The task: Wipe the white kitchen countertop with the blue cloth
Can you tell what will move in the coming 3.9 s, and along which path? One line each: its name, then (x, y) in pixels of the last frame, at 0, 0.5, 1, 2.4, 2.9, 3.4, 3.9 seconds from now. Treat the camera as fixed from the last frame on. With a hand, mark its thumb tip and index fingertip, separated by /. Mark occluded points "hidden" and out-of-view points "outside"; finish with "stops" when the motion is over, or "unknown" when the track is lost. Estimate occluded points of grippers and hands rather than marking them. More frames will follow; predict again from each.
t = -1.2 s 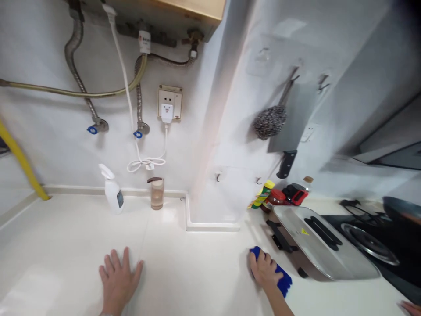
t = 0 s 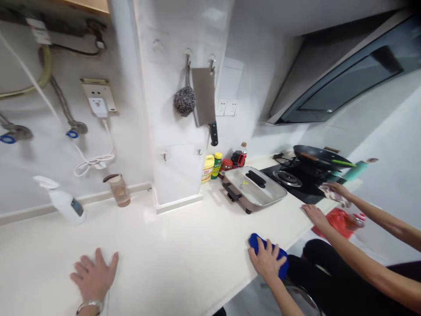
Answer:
blue cloth: (268, 255) (201, 266) (211, 238) (149, 265) (148, 265) (152, 263) (169, 265)
right hand: (254, 250)/(259, 240) (187, 278)/(188, 258) (199, 242)/(200, 231) unknown

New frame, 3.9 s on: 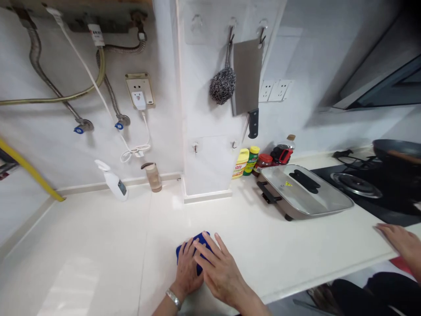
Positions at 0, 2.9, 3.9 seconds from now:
blue cloth: (195, 251) (164, 294) (267, 269)
left hand: (202, 263)/(202, 244) (123, 254)/(114, 246) (118, 257)/(112, 245)
right hand: (205, 268)/(194, 257) outside/(152, 292) (256, 272)/(260, 254)

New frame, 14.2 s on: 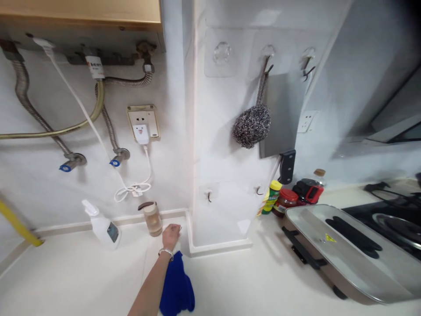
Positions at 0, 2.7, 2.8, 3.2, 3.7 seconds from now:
blue cloth: (176, 285) (179, 256) (179, 251) (178, 251) outside
left hand: (180, 224)/(179, 227) (176, 259)/(177, 248) (177, 253)/(178, 242) (178, 254)/(179, 243) outside

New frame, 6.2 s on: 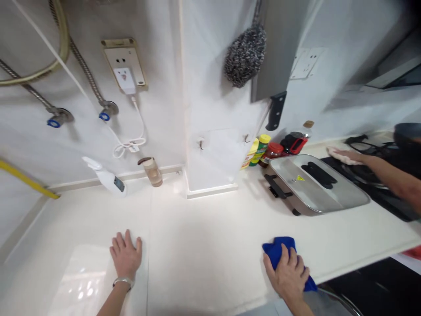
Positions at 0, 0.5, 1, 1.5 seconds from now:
blue cloth: (288, 262) (179, 219) (148, 203) (139, 192)
left hand: (137, 239)/(127, 231) (135, 243)/(126, 234) (138, 246)/(127, 235) (135, 248)/(125, 235)
right hand: (268, 254)/(284, 243) (170, 231)/(173, 212) (139, 214)/(142, 198) (132, 201)/(135, 188)

